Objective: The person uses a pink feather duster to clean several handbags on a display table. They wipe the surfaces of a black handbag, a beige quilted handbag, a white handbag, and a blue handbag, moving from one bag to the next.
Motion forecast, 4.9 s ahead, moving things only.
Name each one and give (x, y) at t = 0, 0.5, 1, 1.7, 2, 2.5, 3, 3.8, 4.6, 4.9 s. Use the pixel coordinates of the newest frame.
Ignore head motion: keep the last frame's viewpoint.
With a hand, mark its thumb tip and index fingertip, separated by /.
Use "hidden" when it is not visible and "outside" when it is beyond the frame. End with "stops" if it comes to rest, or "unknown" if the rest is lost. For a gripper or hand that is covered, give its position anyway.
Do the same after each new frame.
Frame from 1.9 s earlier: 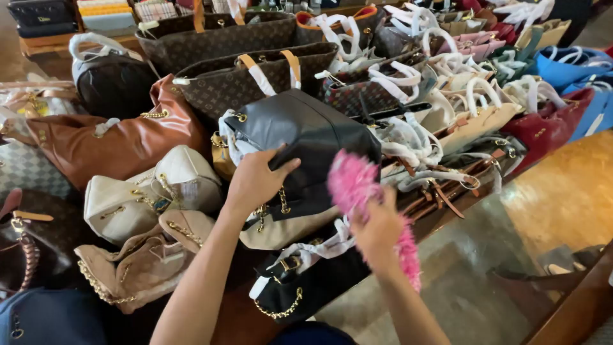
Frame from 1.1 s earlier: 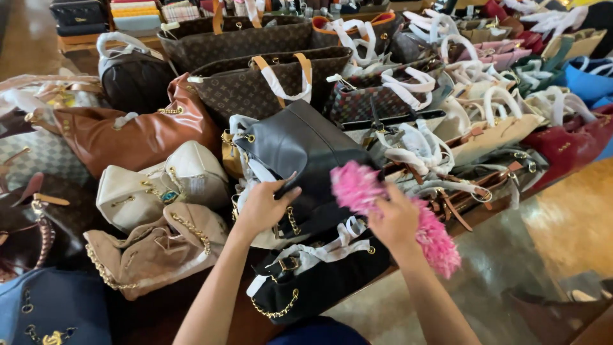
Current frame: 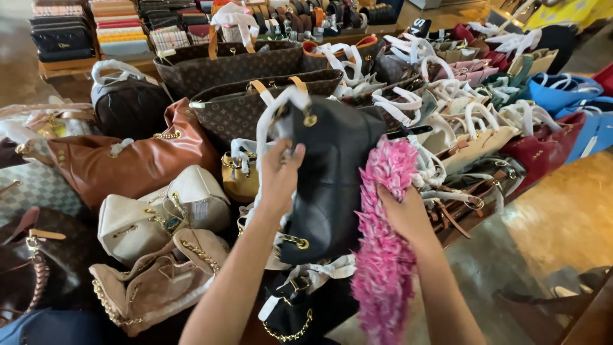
pink feather duster: (385, 235) (376, 216) (400, 200) (340, 275) outside outside outside outside (205, 271) (209, 280)
black leather handbag with gold chain: (324, 177) (334, 199) (331, 212) outside outside outside outside outside outside outside
beige quilted handbag: (158, 280) (158, 280) (158, 280) (158, 280) (158, 280) (158, 280) (158, 280) (158, 280) (154, 264) (141, 276)
left hand: (300, 145)/(300, 148) (305, 194)/(305, 190) (309, 170)/(308, 177) (167, 300)/(160, 318) outside outside outside (176, 338)/(164, 330) (145, 261)/(134, 260) (119, 258)/(117, 260)
right hand: (371, 187)/(385, 176) (353, 219)/(358, 206) (386, 183)/(397, 170) (326, 262)/(315, 245) (267, 344)/(262, 319) outside outside outside/(218, 308) (168, 241)/(186, 232) (167, 245)/(179, 232)

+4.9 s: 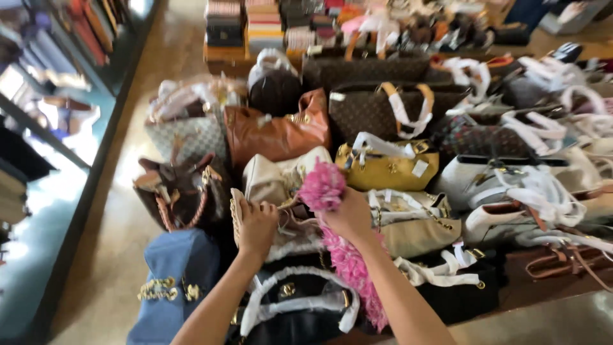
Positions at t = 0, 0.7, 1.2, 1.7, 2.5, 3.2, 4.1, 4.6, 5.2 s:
pink feather duster: (345, 244) (521, 214) (517, 238) (524, 228) (540, 257) (528, 285) (527, 295) (514, 206) (521, 277)
beige quilted handbag: (283, 228) (416, 204) (422, 225) (423, 225) (434, 230) (433, 222) (428, 222) (426, 231) (439, 226)
left hand: (268, 210)/(265, 211) (388, 194)/(375, 181) (400, 221)/(388, 218) (404, 228)/(396, 226) (414, 231)/(415, 225) (403, 225)/(395, 219) (391, 247)/(402, 225) (396, 246)/(409, 226) (419, 213)/(415, 197)
right hand: (319, 206)/(326, 199) (511, 191)/(551, 176) (465, 217)/(480, 198) (462, 194)/(460, 190) (476, 215)/(474, 207) (457, 256)/(452, 248) (453, 297)/(457, 288) (467, 179)/(465, 174) (441, 270)/(432, 266)

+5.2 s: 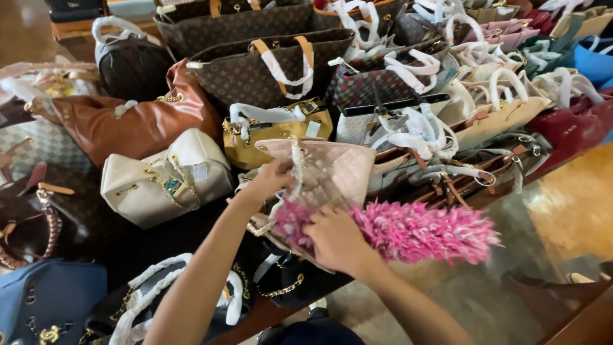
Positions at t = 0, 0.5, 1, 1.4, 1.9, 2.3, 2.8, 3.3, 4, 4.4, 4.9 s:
pink feather duster: (385, 230) (395, 226) (430, 188) (378, 257) (366, 227) (351, 219) (331, 225) (334, 195) (388, 201) (329, 224) (359, 189)
beige quilted handbag: (321, 192) (310, 202) (331, 156) (313, 175) (293, 192) (291, 197) (267, 182) (290, 190) (295, 160) (297, 181) (268, 198)
left hand: (296, 184)/(295, 166) (305, 135)/(297, 139) (304, 144)/(287, 100) (279, 147)/(286, 149) (271, 175)/(273, 188) (269, 194)/(274, 198) (241, 153)/(242, 153) (261, 155)/(268, 154) (210, 112)/(221, 116) (280, 151)/(215, 128) (223, 186)/(209, 133)
right hand: (315, 240)/(308, 237) (382, 191)/(384, 169) (406, 179)/(406, 170) (348, 291)/(341, 284) (331, 219)/(333, 215) (301, 203)/(300, 197) (304, 207)/(304, 199) (317, 179)/(322, 188) (377, 189)/(378, 177) (298, 217)/(294, 192) (323, 166)/(310, 142)

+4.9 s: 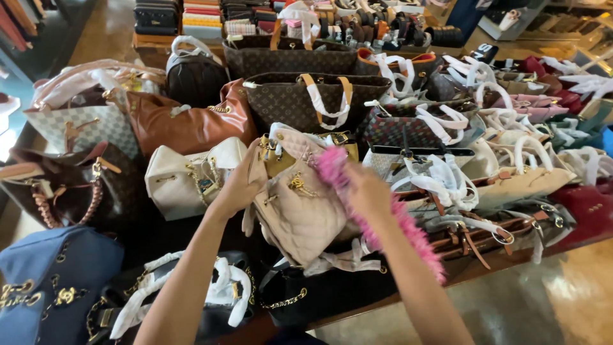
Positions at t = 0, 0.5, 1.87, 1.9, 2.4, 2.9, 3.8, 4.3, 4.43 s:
pink feather duster: (381, 213) (317, 251) (377, 221) (374, 225) (401, 200) (374, 186) (344, 218) (366, 226) (386, 208)
beige quilted handbag: (299, 201) (304, 194) (299, 214) (296, 213) (314, 180) (321, 204) (303, 175) (306, 179) (300, 183)
left hand: (262, 182)/(261, 135) (253, 185)/(244, 148) (315, 149)/(285, 151) (315, 144)/(279, 146) (314, 110)/(303, 122) (308, 155)/(323, 158) (287, 126)/(284, 125) (299, 126)/(307, 133) (302, 134)/(303, 140)
right hand: (351, 185)/(343, 162) (267, 240)/(251, 230) (354, 201)/(352, 177) (353, 205)/(349, 181) (399, 184)/(397, 175) (353, 167)/(356, 168) (331, 187)/(329, 173) (360, 211)/(365, 209) (365, 190)/(379, 176)

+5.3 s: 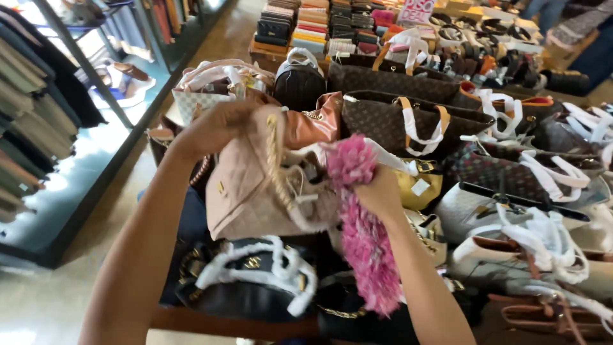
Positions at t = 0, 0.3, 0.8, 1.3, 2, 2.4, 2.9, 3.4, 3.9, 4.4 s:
pink feather duster: (364, 225) (342, 238) (342, 254) (329, 223) (360, 206) (387, 165) (552, 280) (537, 289) (540, 306) (523, 308)
beige quilted handbag: (268, 180) (272, 198) (273, 215) (280, 206) stops
white handbag with gold chain: (287, 172) (287, 172) (287, 172) (287, 172) (289, 174) (325, 129) (433, 244) (430, 259) (433, 258) (410, 255)
left hand: (255, 128)/(267, 122) (247, 170)/(263, 163) (243, 195)/(263, 194) (261, 161)/(264, 158) (257, 175)/(255, 166) (280, 116)/(278, 101) (405, 184)/(388, 183) (402, 199)/(384, 201) (441, 248)/(448, 241) (432, 216)/(432, 211)
right hand: (349, 180)/(353, 178) (318, 206)/(329, 203) (304, 221)/(320, 218) (317, 194)/(330, 188) (329, 181)/(340, 176) (379, 144)/(389, 147) (537, 241)/(556, 242) (493, 250)/(543, 223) (492, 260)/(502, 238) (522, 271)/(542, 254)

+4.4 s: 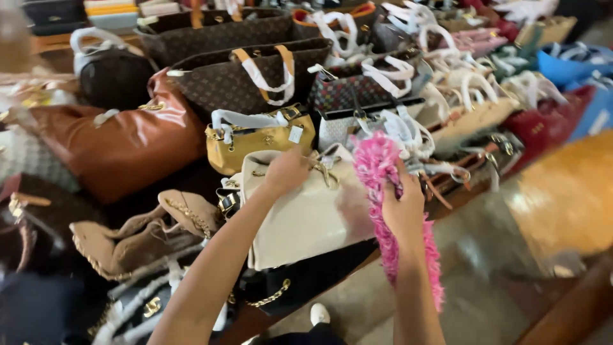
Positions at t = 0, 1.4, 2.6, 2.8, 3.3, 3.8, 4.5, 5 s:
pink feather duster: (395, 216) (314, 248) (360, 204) (375, 224) (390, 237) (329, 226) (333, 221) (346, 209)
white handbag with gold chain: (305, 209) (310, 198) (287, 199) (292, 200) (316, 197) (318, 181) (288, 183) (267, 174)
left hand: (306, 164)/(307, 158) (263, 171)/(272, 169) (255, 174)/(268, 172) (298, 233)/(304, 189) (298, 242)/(259, 205) (258, 177)/(252, 181) (228, 171)/(228, 178) (294, 175)/(261, 144)
right hand: (385, 185)/(395, 161) (279, 241)/(283, 228) (314, 165)/(314, 148) (344, 194)/(353, 173) (400, 215)/(410, 203) (300, 220)/(306, 192) (312, 201)/(322, 188) (356, 179)/(353, 173)

